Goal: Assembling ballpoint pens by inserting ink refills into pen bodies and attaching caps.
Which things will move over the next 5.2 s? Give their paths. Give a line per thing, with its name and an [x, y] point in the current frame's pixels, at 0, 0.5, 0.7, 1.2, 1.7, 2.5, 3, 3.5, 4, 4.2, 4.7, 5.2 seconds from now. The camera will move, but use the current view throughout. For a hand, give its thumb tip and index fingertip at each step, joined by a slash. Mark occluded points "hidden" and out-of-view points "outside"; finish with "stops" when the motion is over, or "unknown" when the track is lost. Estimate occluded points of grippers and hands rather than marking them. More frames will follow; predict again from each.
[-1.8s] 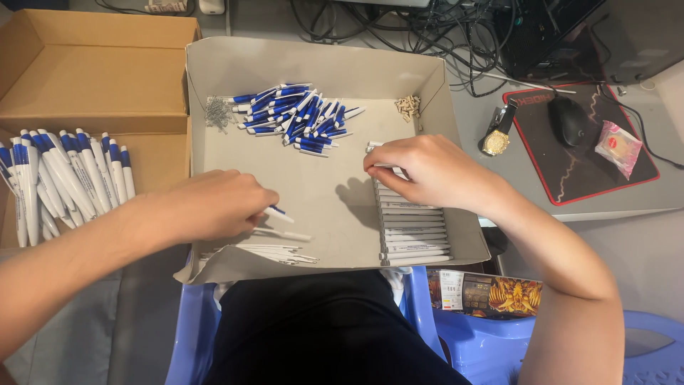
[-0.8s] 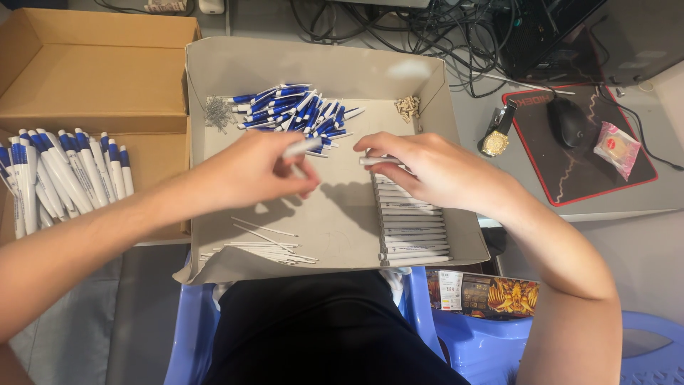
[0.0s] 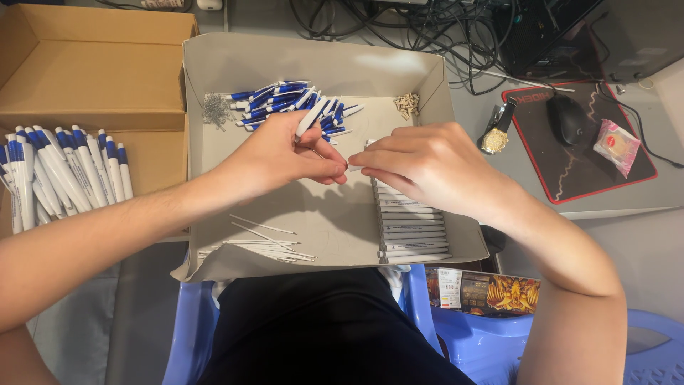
blue pen cap with white clip: [310, 117] [263, 81] [248, 65] [260, 69] [296, 197] [289, 202] [294, 154] [329, 135] [341, 128] [343, 128] [347, 133] [349, 137]
white pen barrel: [357, 167] [393, 180] [387, 202] [393, 220] [395, 229] hidden hidden hidden hidden hidden hidden hidden
left hand: [340, 173]/[308, 150] [214, 101]/[232, 88] [209, 98]/[220, 76] [230, 89]/[231, 76] [283, 231]/[281, 214] [282, 231]/[271, 219] [297, 172]/[283, 178] [313, 130]/[320, 128] [330, 124]/[337, 135] [337, 132]/[341, 122] [348, 128]/[355, 116] [351, 129]/[366, 121]
right hand: [362, 162]/[361, 168] [395, 185]/[387, 182] [392, 204]/[385, 201] [398, 218]/[395, 217] [405, 230]/[402, 228] [405, 242]/[402, 238] [403, 244]/[403, 239] [401, 185]/[389, 182] [366, 148]/[347, 123] [362, 150]/[345, 143] [354, 155]/[343, 146] [351, 160]/[336, 145]

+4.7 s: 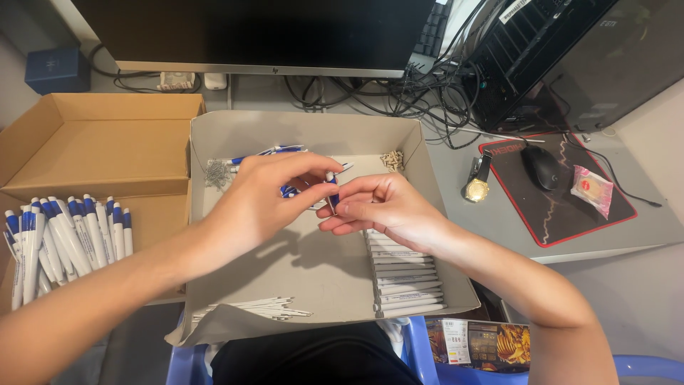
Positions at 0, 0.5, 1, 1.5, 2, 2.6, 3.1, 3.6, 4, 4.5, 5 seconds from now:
blue pen cap with white clip: [332, 191] [335, 195] [336, 186] [342, 184] [343, 187] [287, 218] [266, 270] [254, 288] [253, 292] [272, 200] hidden
left hand: [333, 188]/[338, 176] [335, 188]/[348, 182] [335, 170]/[340, 154] [340, 170]/[345, 158] [336, 175]/[348, 166] [283, 224]/[298, 210] [251, 266]/[260, 265] [237, 282]/[248, 279] [236, 289]/[248, 287] [259, 209]/[271, 202] [258, 143]/[271, 144]
right hand: [341, 210]/[330, 202] [338, 214]/[325, 201] [341, 202]/[332, 194] [346, 196]/[340, 189] [348, 196]/[345, 191] [388, 148]/[387, 152] [401, 142]/[403, 149] [404, 144]/[404, 151] [403, 145]/[405, 152] [386, 135]/[391, 140] [488, 371]/[505, 382]

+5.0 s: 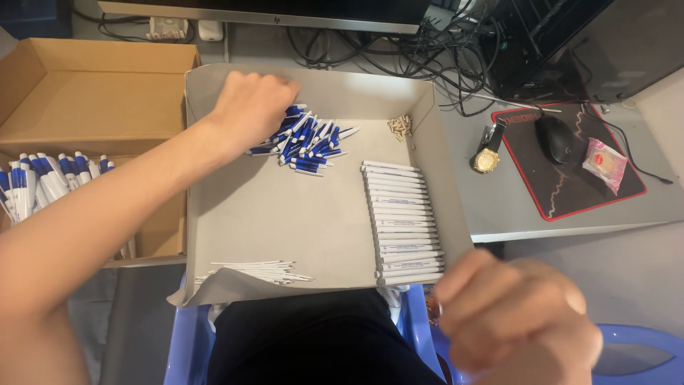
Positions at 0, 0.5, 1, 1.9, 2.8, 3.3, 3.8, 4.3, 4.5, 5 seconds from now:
blue and white assembled pen: hidden hidden hidden [120, 210] [149, 149] [276, 191] [327, 222] [346, 227] stops
left hand: [258, 104]/[272, 106] [256, 100]/[254, 95] [144, 170]/[96, 208] [133, 174]/[99, 185] [142, 120]/[126, 126] [262, 194]/[267, 179] [276, 228]/[289, 221] [294, 233]/[306, 220] [297, 240]/[310, 225] [297, 239]/[309, 225]
right hand: [504, 354]/[515, 362] outside/[534, 369] [424, 258]/[446, 263] [394, 235]/[384, 243] [400, 231]/[405, 236] [406, 230]/[401, 231] [395, 227]/[380, 208] [380, 241]/[386, 239] [380, 237]/[388, 243] [390, 222]/[407, 251]

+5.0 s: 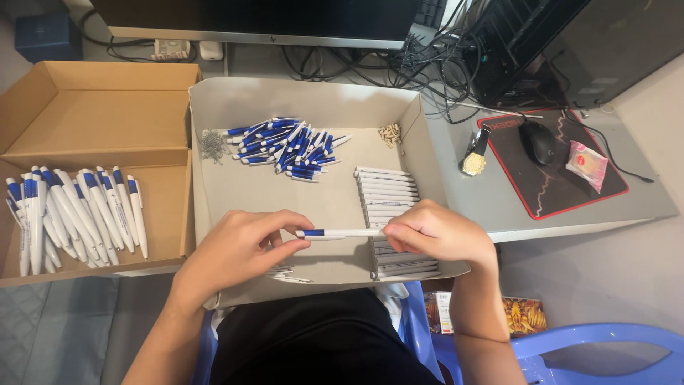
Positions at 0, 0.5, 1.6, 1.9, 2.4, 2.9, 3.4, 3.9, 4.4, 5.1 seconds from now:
left hand: [298, 245]/[309, 231] [305, 234]/[312, 227] [303, 241]/[316, 226] [301, 246]/[315, 233] [304, 242]/[318, 236] [302, 241]/[316, 242] [304, 236]/[313, 247] [301, 232]/[306, 252] [304, 231]/[305, 256] [311, 253]/[318, 222]
right hand: [385, 226]/[403, 254] [382, 214]/[406, 237] [378, 216]/[400, 242] [380, 221]/[401, 247] [380, 220]/[398, 244] [381, 224]/[388, 240] [381, 224]/[377, 237] [381, 230]/[379, 234] [382, 234]/[378, 229] [384, 215]/[389, 235]

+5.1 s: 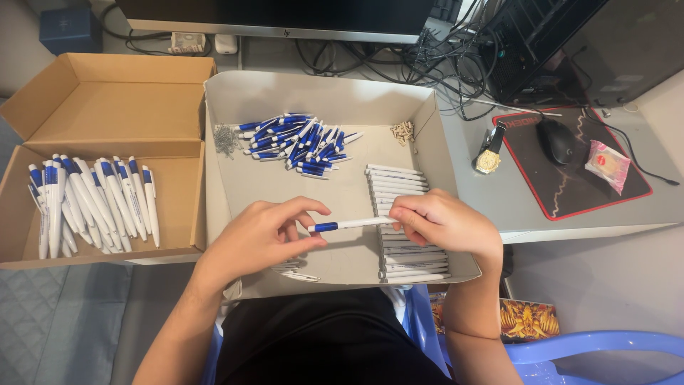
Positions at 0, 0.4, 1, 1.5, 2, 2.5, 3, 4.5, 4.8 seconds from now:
left hand: [320, 245]/[327, 215] [315, 238]/[325, 223] [314, 236]/[323, 228] [315, 237]/[325, 228] [317, 236]/[324, 233] [317, 230]/[325, 235] [317, 229]/[328, 226] stops
right hand: [395, 209]/[399, 229] [395, 211]/[398, 233] [394, 215]/[395, 228] [394, 216]/[393, 227] [394, 220]/[390, 224] stops

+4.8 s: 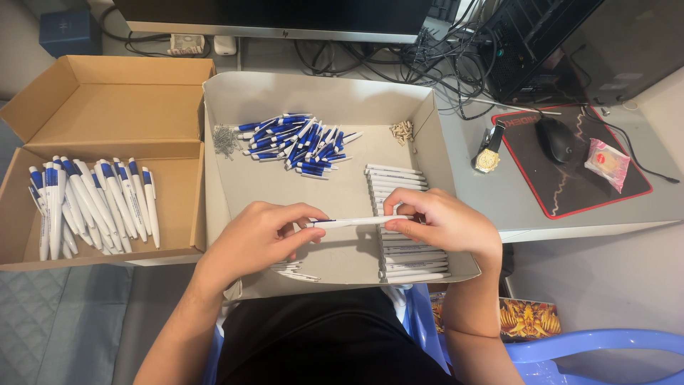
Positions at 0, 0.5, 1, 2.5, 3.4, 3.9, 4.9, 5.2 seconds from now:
left hand: [316, 233]/[328, 223] [316, 231]/[332, 214] [316, 227]/[332, 212] [314, 231]/[324, 229] [317, 226]/[314, 249] [320, 244]/[328, 220] [316, 234]/[327, 225] [316, 230]/[327, 230]

